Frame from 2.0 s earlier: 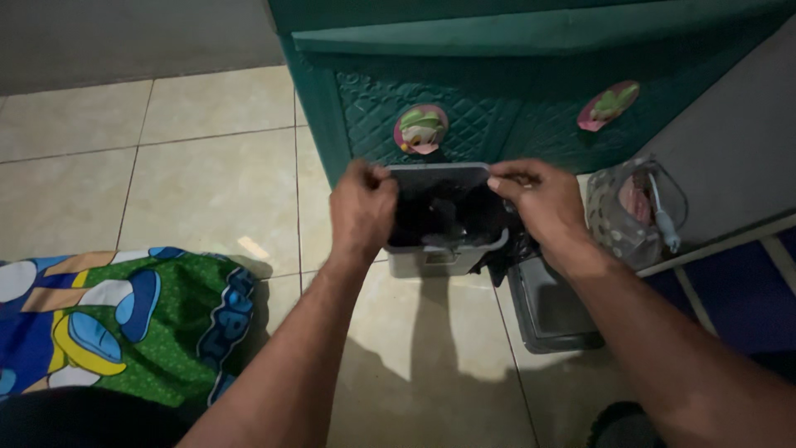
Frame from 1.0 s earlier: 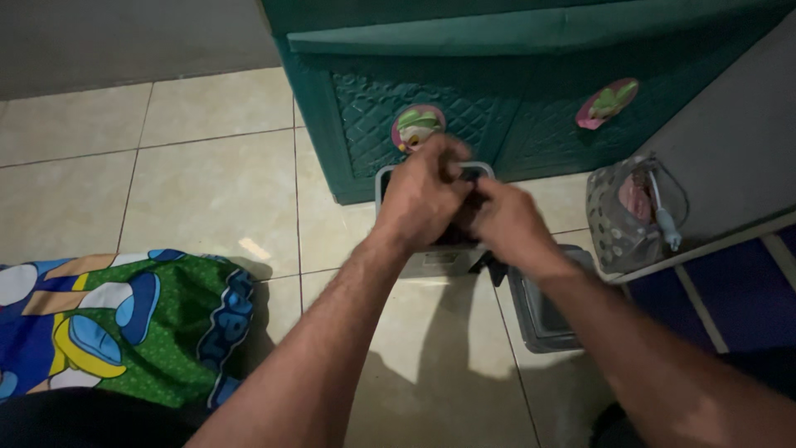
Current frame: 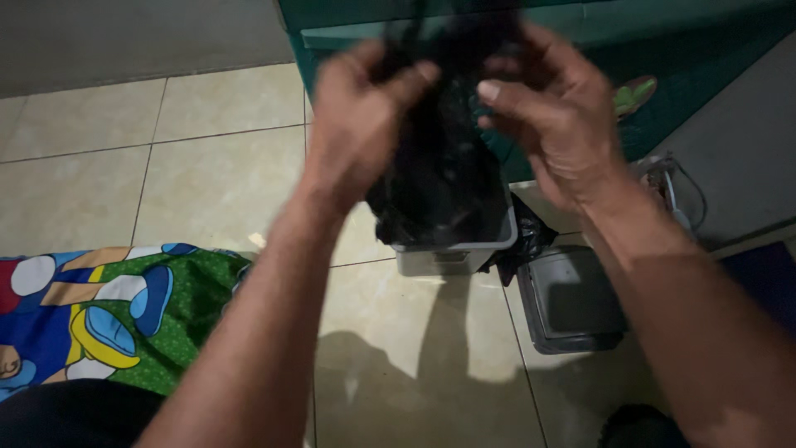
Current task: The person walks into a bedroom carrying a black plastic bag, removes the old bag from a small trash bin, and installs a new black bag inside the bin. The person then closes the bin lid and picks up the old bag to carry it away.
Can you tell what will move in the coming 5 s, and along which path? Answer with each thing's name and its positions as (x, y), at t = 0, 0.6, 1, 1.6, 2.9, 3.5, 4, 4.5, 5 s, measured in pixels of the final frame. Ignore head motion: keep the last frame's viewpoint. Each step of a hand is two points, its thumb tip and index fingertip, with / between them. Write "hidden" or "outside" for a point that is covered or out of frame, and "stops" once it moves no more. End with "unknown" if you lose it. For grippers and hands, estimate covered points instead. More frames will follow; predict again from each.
filled black plastic bag: (438, 156) (275, 143) (298, 208) (330, 243) (362, 263) stops
empty black plastic bag: (525, 239) (525, 239) (525, 239) (513, 240) (559, 182) (511, 190) (501, 182) (462, 160) (480, 153)
left hand: (427, 70)/(433, 58) (237, 90)/(251, 91) (270, 192)/(264, 193) (315, 208)/(296, 209) (431, 177)/(415, 133) (435, 120)/(443, 113) (498, 146)/(460, 58) (358, 131)/(359, 110) (370, 117)/(369, 86)
right hand: (490, 94)/(493, 41) (527, 115)/(527, 95) (573, 153)/(571, 131) (522, 252)/(519, 233) (622, 136)/(617, 131) (553, 121)/(546, 104) (496, 125)/(509, 114) (583, 117)/(576, 102) (591, 107)/(581, 108)

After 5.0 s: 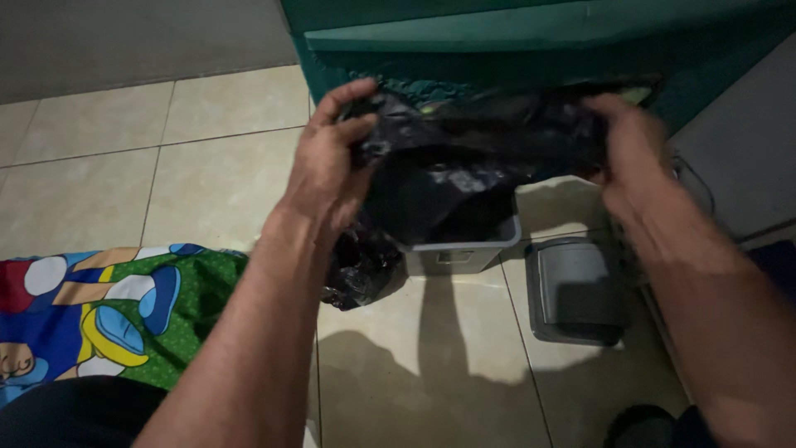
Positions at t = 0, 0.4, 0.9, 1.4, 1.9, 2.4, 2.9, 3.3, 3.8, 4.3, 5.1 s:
empty black plastic bag: (473, 156) (478, 164) (452, 171) (462, 211) (464, 243) (441, 219) (445, 219) (452, 218) (448, 220) (456, 212) (456, 210)
left hand: (371, 118)/(370, 88) (400, 149)/(394, 134) (357, 132)/(375, 118) (375, 136)/(381, 131) (406, 152)/(397, 165) (379, 197)/(361, 211) (376, 196)/(359, 187) (361, 216)/(381, 208) (375, 211)/(368, 190) (375, 212)/(381, 180) (382, 183)/(395, 169)
right hand: (593, 106)/(583, 107) (611, 117)/(593, 98) (534, 146)/(537, 142) (475, 206)/(479, 171) (464, 240)/(461, 220) (519, 211)/(511, 190) (513, 214)/(511, 185) (504, 240)/(502, 186) (506, 243)/(503, 182) (524, 206)/(512, 193) (516, 172)/(511, 168)

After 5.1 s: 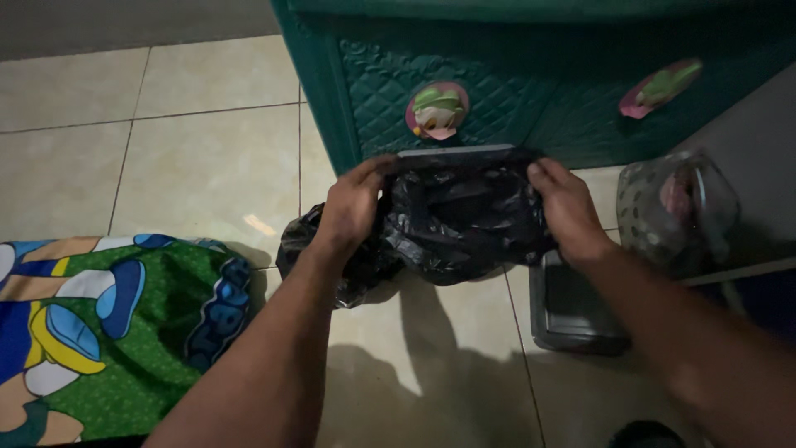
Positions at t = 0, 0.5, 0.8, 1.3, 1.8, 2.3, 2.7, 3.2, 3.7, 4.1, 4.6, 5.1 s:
empty black plastic bag: (463, 217) (457, 220) (461, 233) (458, 238) (457, 234) (464, 229) (462, 227) (459, 217) (462, 209) (464, 215) (465, 226) (464, 213)
left hand: (377, 180)/(393, 162) (368, 195)/(369, 199) (370, 225)/(365, 187) (361, 204)/(375, 192) (362, 208)/(381, 203) (373, 230)/(385, 225) (373, 233)/(366, 233) (376, 242)/(384, 245) (379, 238)/(386, 233) (385, 256)/(389, 244) (401, 229)/(383, 225) (411, 221)/(393, 196)
right hand: (532, 173)/(526, 167) (531, 170)/(525, 177) (532, 170)/(515, 193) (533, 173)/(525, 193) (527, 168)/(526, 185) (524, 166)/(519, 196) (530, 184)/(509, 219) (525, 215)/(507, 224) (530, 240)/(530, 198) (539, 266)/(528, 207) (573, 207)/(561, 186) (453, 229)/(452, 224)

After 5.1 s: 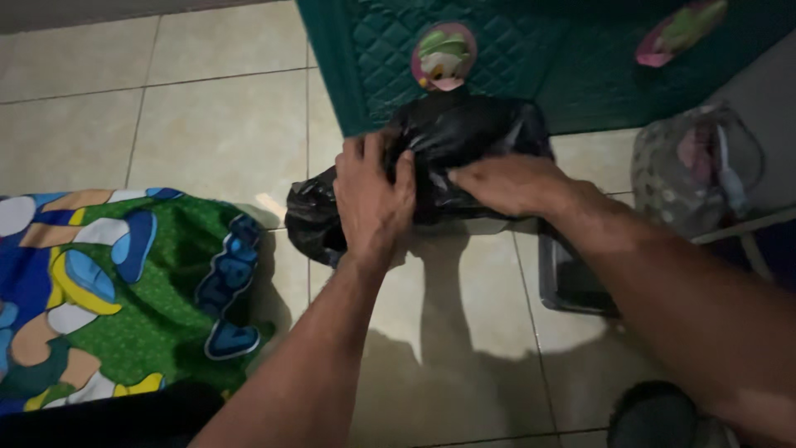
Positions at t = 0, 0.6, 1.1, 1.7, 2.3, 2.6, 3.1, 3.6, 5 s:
empty black plastic bag: (468, 149) (466, 151) (462, 140) (477, 142) (488, 139) (482, 142) (483, 150) (477, 218) (477, 218)
gray swing-top bin lid: (577, 271) (577, 271) (577, 271) (577, 271) (577, 271) (577, 271) (577, 271) (577, 271) (580, 253)
left hand: (413, 156)/(395, 132) (416, 176)/(383, 138) (417, 172)/(371, 117) (438, 167)/(431, 153) (439, 171)/(422, 123) (441, 174)/(422, 126) (445, 163)/(436, 108) (406, 152)/(392, 137) (416, 181)/(380, 152)
right hand: (457, 172)/(457, 172) (447, 187)/(469, 187) (430, 173)/(430, 172) (463, 199)/(468, 201) (511, 92)/(518, 70) (514, 98)/(516, 93) (546, 94)/(546, 105) (577, 166)/(585, 160) (618, 286)/(603, 295)

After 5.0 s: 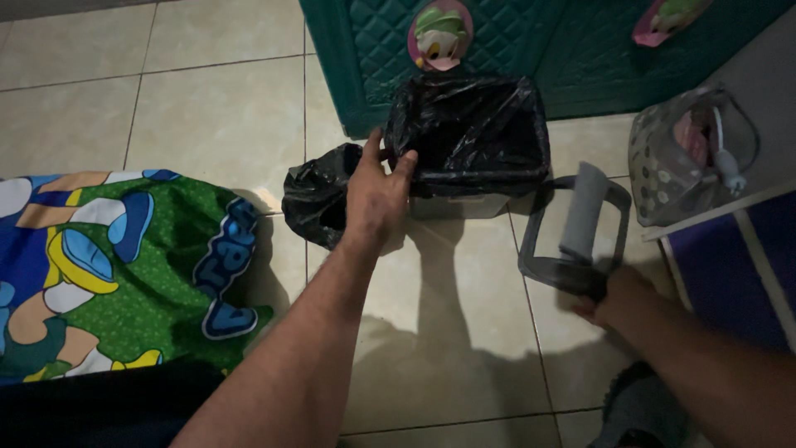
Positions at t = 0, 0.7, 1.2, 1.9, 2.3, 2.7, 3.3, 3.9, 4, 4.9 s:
empty black plastic bag: (468, 134) (468, 134) (468, 134) (468, 134) (468, 134) (468, 134) (468, 134) (468, 134) (468, 134) (498, 173)
gray swing-top bin lid: (576, 231) (616, 173) (607, 89) (489, 119) (485, 120) (482, 122) (484, 120) (486, 124) (485, 120) (501, 92)
small gray trash bin: (463, 167) (463, 167) (463, 167) (463, 167) (463, 167) (463, 167) (463, 167) (463, 167) (463, 167) (478, 185)
left hand: (411, 154)/(375, 128) (406, 145)/(385, 119) (426, 69)/(419, 34) (401, 87)/(403, 91) (396, 96)/(403, 102) (408, 89)/(408, 115) (404, 90)/(398, 116) (412, 98)/(400, 115) (411, 94)/(400, 112) (460, 127)/(416, 85)
right hand: (615, 266)/(600, 276) (621, 229)/(603, 234) (678, 99)/(663, 112) (548, 46)/(566, 70) (550, 44)/(554, 79) (559, 43)/(543, 75) (556, 44)/(535, 76) (542, 64)/(536, 88) (541, 60)/(533, 85) (546, 110)/(564, 71)

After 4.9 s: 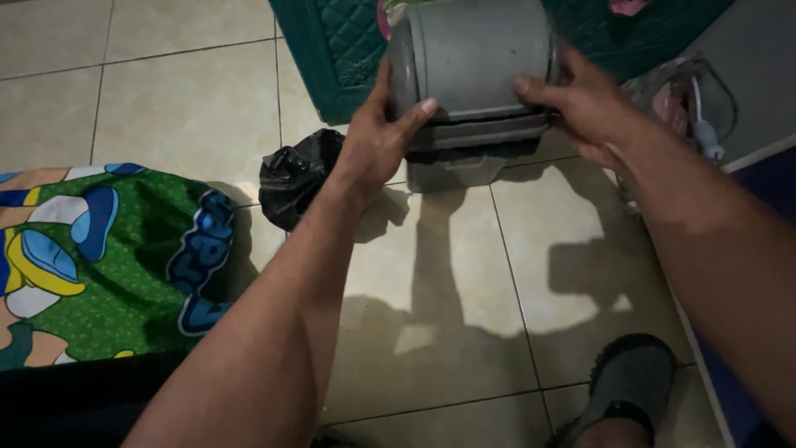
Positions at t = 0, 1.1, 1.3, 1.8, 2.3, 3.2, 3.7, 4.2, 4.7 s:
filled black plastic bag: (303, 179) (303, 179) (303, 179) (303, 179) (303, 179) (303, 179) (322, 181) (325, 177) (305, 168)
empty black plastic bag: (475, 152) (483, 147) (480, 145) (484, 147) (505, 142) (416, 107) stops
gray swing-top bin lid: (473, 65) (487, 67) (484, 69) (488, 72) (513, 53) (504, 66) stops
small gray trash bin: (458, 167) (466, 160) (465, 159) (469, 157) (491, 151) (478, 148) stops
left hand: (432, 104)/(386, 62) (444, 69)/(421, 6) (445, 64)/(424, 7) (444, 65)/(407, 11) (463, 76)/(432, 6) (306, 129)/(264, 108) (315, 201)/(309, 184) (290, 155)/(294, 153) (267, 118)/(273, 113)
right hand: (521, 83)/(539, 42) (524, 40)/outside (521, 34)/(533, 5) (540, 47)/(572, 3) (555, 38)/outside (563, 82)/(602, 47) (551, 80)/(596, 36) (547, 35)/outside (340, 173)/(320, 99)

